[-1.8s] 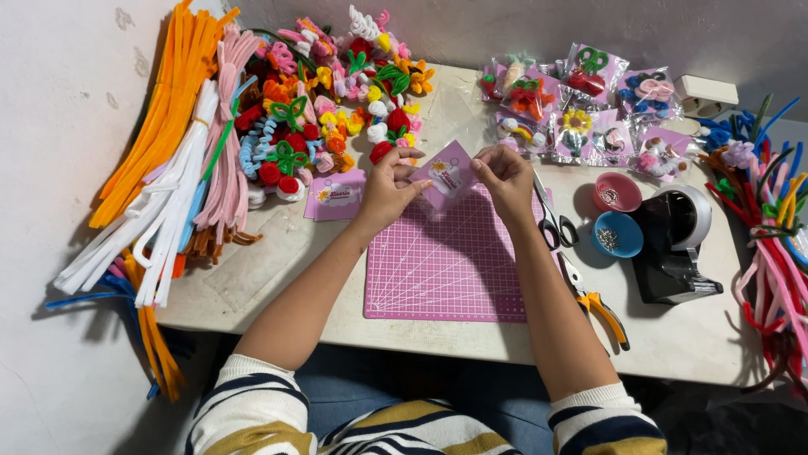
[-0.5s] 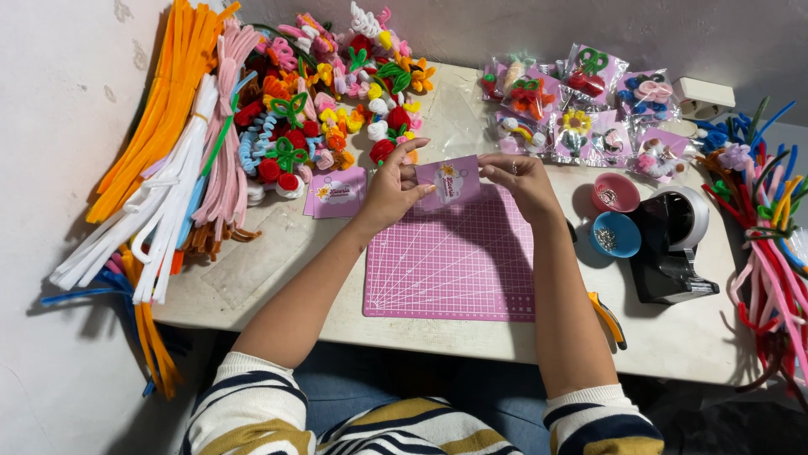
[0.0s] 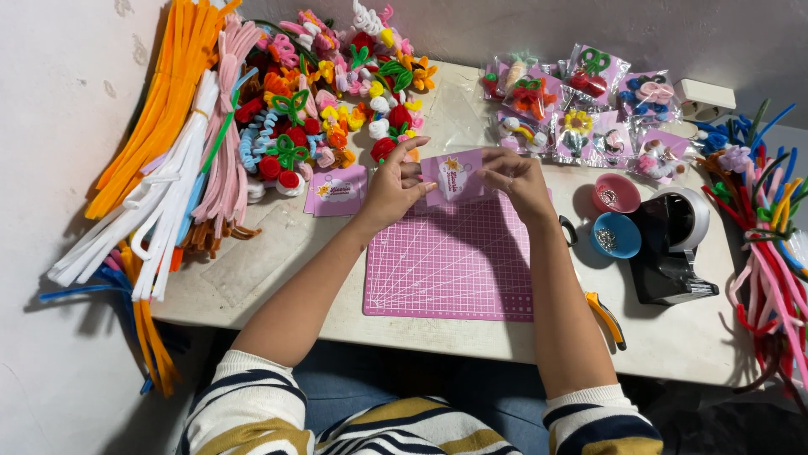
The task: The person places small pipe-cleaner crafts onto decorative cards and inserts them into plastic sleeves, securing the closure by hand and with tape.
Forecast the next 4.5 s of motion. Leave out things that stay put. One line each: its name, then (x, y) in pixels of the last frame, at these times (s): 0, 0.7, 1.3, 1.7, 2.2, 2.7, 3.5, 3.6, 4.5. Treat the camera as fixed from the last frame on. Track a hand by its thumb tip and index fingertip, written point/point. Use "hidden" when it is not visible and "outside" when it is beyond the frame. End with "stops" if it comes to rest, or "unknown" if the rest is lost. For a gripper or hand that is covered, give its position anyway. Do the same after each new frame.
purple printed card: (452, 178) (447, 179) (438, 157) (461, 168) (476, 195) stops
clear plastic sleeve: (460, 177) (456, 177) (443, 156) (463, 165) (475, 188) stops
red pipe-cleaner cherries with green loops: (293, 118) (293, 118) (293, 118) (293, 118) (300, 107) (339, 119) (346, 104) (346, 102) (340, 112)
left hand: (434, 186)/(427, 132) (431, 188)/(426, 137) (431, 170)/(415, 135) (429, 165)/(417, 133) (329, 144)/(308, 109) (374, 162)/(375, 132) (348, 132)/(332, 92) (347, 130)/(329, 92) (375, 149)/(376, 144)
right hand: (476, 176)/(477, 173) (469, 176)/(471, 176) (481, 158)/(488, 142) (489, 167)/(490, 162) (497, 178)/(490, 169) stops

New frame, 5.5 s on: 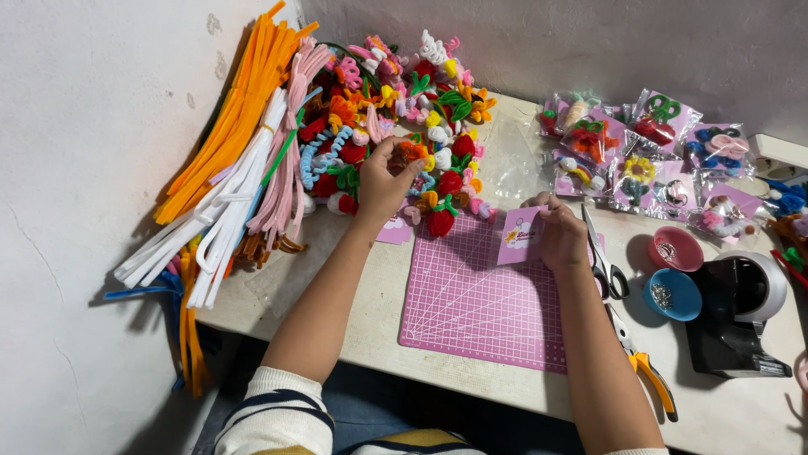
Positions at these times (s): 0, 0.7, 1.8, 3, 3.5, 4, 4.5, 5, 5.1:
purple printed card: (521, 235) (489, 248) (483, 256) (482, 250) (482, 251) (484, 250) (488, 244) stops
clear plastic sleeve: (520, 233) (486, 250) (480, 260) (478, 253) (479, 254) (480, 252) (484, 248) stops
orange and yellow pipe-cleaner flower: (415, 154) (452, 172) (453, 181) (467, 219) (468, 222) (468, 225) (472, 219) (472, 242) (472, 242)
left hand: (424, 161)/(414, 147) (455, 175)/(454, 159) (457, 184)/(457, 167) (467, 217)/(462, 210) (465, 216)/(475, 209) (463, 215)/(472, 203) (480, 228)/(471, 202) (481, 227)/(478, 220) (482, 227)/(482, 207)
right hand: (544, 220)/(540, 209) (492, 229)/(495, 226) (485, 235)/(490, 233) (484, 219)/(482, 214) (487, 223)/(485, 198) (490, 222)/(489, 194) (498, 216)/(498, 199) stops

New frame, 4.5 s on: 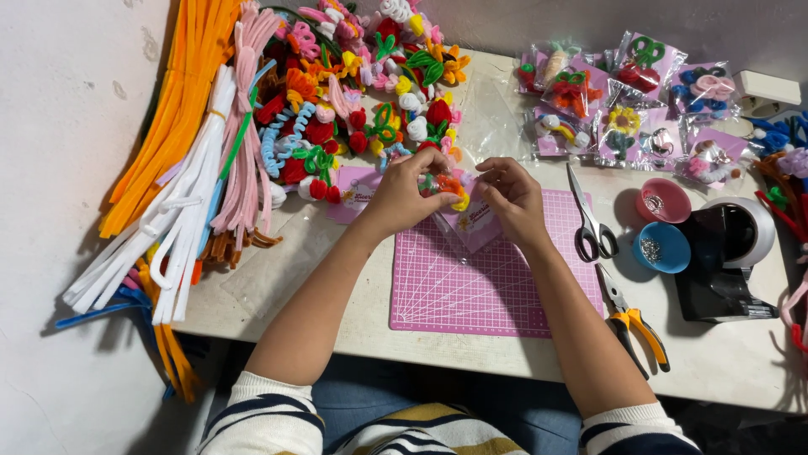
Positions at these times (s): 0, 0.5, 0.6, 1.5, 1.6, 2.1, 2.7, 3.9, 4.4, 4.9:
purple printed card: (471, 217) (472, 215) (472, 214) (473, 184) (473, 184) (475, 184) (468, 190) (490, 192) stops
clear plastic sleeve: (467, 221) (468, 217) (468, 216) (471, 187) (470, 188) (472, 187) (468, 191) (487, 189) stops
orange and yellow pipe-cleaner flower: (452, 192) (455, 216) (454, 216) (458, 180) (456, 180) (459, 178) (450, 192) (482, 193) stops
left hand: (461, 202)/(449, 174) (462, 200)/(458, 193) (463, 200)/(462, 178) (451, 169)/(453, 158) (449, 167)/(453, 161) (463, 177)/(452, 155) (452, 180)/(459, 169) (382, 159)/(380, 147) (394, 163)/(387, 121) (386, 85)/(402, 60)
right hand: (479, 185)/(478, 168) (478, 185)/(475, 171) (479, 185)/(476, 170) (492, 170)/(500, 167) (487, 173)/(494, 169) (491, 172)/(498, 170) (482, 175)/(484, 175) (505, 168)/(508, 159) stops

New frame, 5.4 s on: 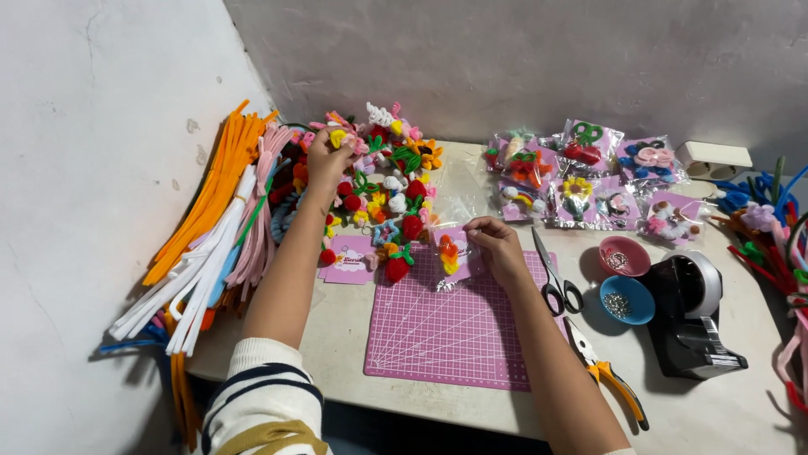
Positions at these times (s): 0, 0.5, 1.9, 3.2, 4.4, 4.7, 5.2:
purple printed card: (454, 253) (451, 257) (434, 272) (433, 278) (426, 269) (437, 235) (436, 229)
clear plastic sleeve: (452, 248) (450, 253) (432, 272) (430, 277) (424, 270) (436, 237) (436, 229)
orange and yellow pipe-cleaner flower: (448, 254) (440, 259) (425, 276) (420, 289) (417, 282) (428, 249) (416, 232)
pink and yellow pipe-cleaner flower: (345, 140) (406, 208) (416, 226) (415, 261) (422, 252) (444, 227) (439, 217)
left hand: (352, 143)/(347, 127) (404, 202)/(396, 200) (412, 230)/(412, 212) (418, 253)/(418, 246) (418, 255)/(419, 235) (427, 248)/(411, 185) (423, 244)/(402, 187)
right hand: (466, 233)/(466, 225) (455, 236)/(455, 227) (445, 251)/(436, 231) (439, 255)/(427, 243) (418, 263)/(423, 229) (443, 238)/(458, 214) (452, 237)/(462, 217)

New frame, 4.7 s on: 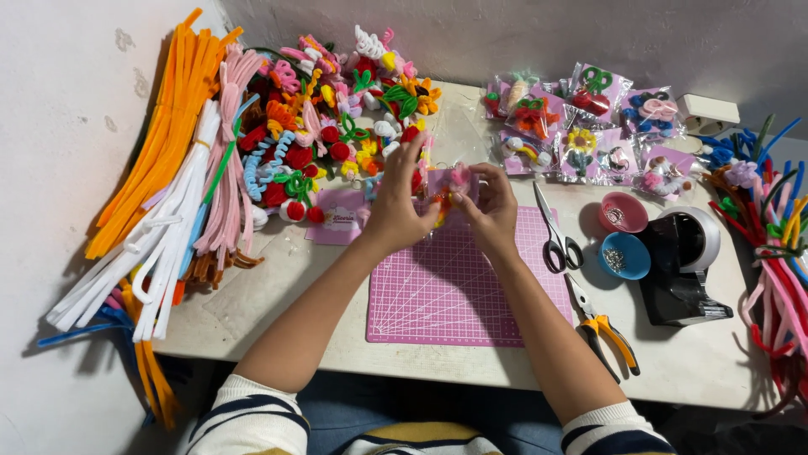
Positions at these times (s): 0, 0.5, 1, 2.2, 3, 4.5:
purple printed card: (447, 192) (444, 185) (451, 196) (450, 206) (443, 210) (455, 188)
clear plastic sleeve: (446, 195) (444, 185) (463, 190) (458, 205) (446, 211) (464, 187)
orange and yellow pipe-cleaner flower: (437, 207) (422, 188) (426, 192) (434, 201) (431, 189) (448, 170)
pink and yellow pipe-cleaner flower: (456, 183) (448, 171) (453, 191) (460, 204) (450, 209) (453, 205)
left hand: (436, 207)/(424, 133) (430, 202)/(410, 135) (429, 210)/(440, 148) (429, 215)/(456, 163) (440, 198)/(434, 160) (444, 195)/(435, 167)
right hand: (451, 195)/(468, 168) (459, 193)/(473, 172) (529, 166)/(510, 166) (485, 197)/(494, 203) (456, 219)/(460, 198) (504, 182)/(516, 161)

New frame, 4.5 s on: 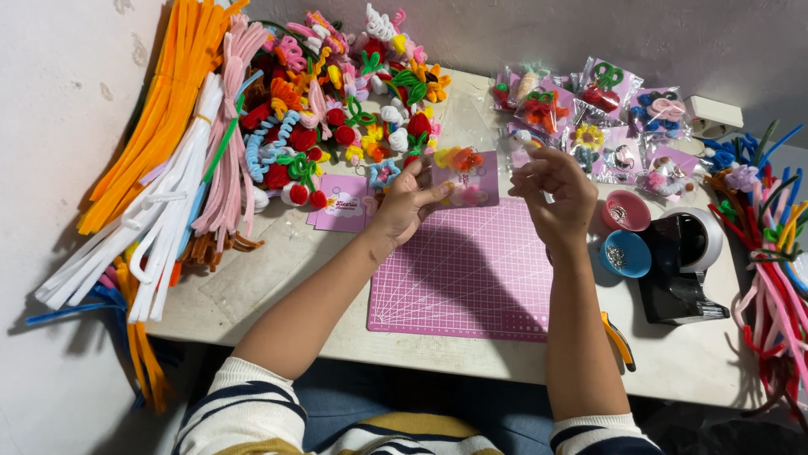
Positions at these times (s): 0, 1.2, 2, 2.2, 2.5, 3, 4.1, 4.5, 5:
purple printed card: (465, 178) (474, 176) (472, 155) (474, 153) (465, 157) (470, 175) (455, 188) stops
clear plastic sleeve: (473, 178) (475, 176) (469, 162) (471, 160) (464, 163) (468, 177) (455, 188) (459, 180) (462, 175)
orange and yellow pipe-cleaner flower: (458, 159) (451, 180) (452, 173) (453, 171) (446, 171) (453, 183) (441, 188) hidden hidden
pink and yellow pipe-cleaner flower: (462, 196) (479, 194) (485, 170) (485, 170) (475, 175) (475, 188) (463, 195) hidden hidden
left hand: (454, 185)/(445, 156) (459, 195)/(451, 154) (453, 189)/(446, 160) (445, 186)/(440, 147) (443, 184)/(435, 141) (446, 175)/(445, 162) (450, 168)/(439, 170) (446, 165)/(441, 169) (433, 165)/(433, 152)
right hand: (517, 174)/(531, 154) (514, 161)/(510, 164) (483, 173)/(497, 151) (482, 176)/(497, 153) (475, 181)/(488, 157) (492, 171)/(511, 140) (493, 175)/(489, 176) (503, 169)/(494, 176) (497, 176)/(507, 155)

